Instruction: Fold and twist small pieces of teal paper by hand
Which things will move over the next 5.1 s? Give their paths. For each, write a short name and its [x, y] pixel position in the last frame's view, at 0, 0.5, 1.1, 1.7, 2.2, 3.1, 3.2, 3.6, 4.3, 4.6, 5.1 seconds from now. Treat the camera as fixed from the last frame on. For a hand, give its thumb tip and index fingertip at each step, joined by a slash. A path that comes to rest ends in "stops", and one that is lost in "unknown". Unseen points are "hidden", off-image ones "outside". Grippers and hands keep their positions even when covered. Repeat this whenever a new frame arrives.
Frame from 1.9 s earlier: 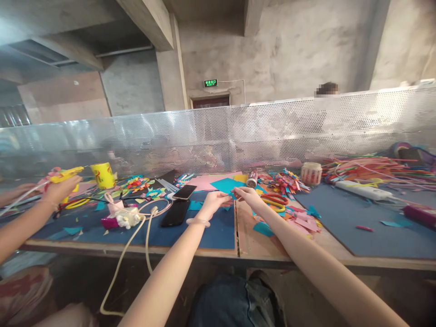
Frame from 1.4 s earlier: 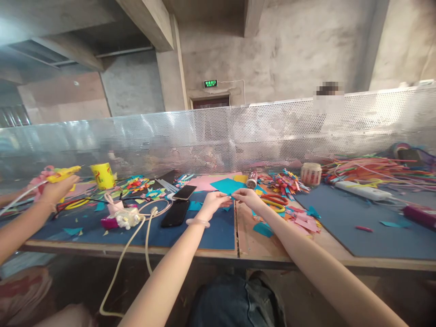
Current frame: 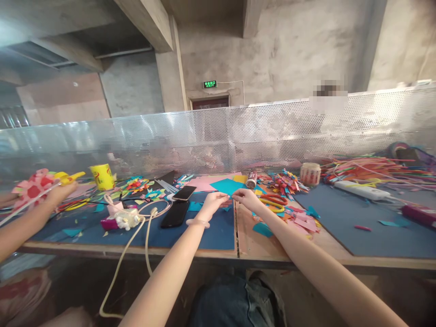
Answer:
right hand: [232, 196]/[232, 198] [231, 195]/[227, 195] [231, 196]/[227, 194] [230, 197]/[225, 193] [229, 198]/[224, 194] [229, 200]/[224, 196] [230, 200]/[224, 197] [234, 194]/[229, 192] [230, 196]/[231, 199] stops

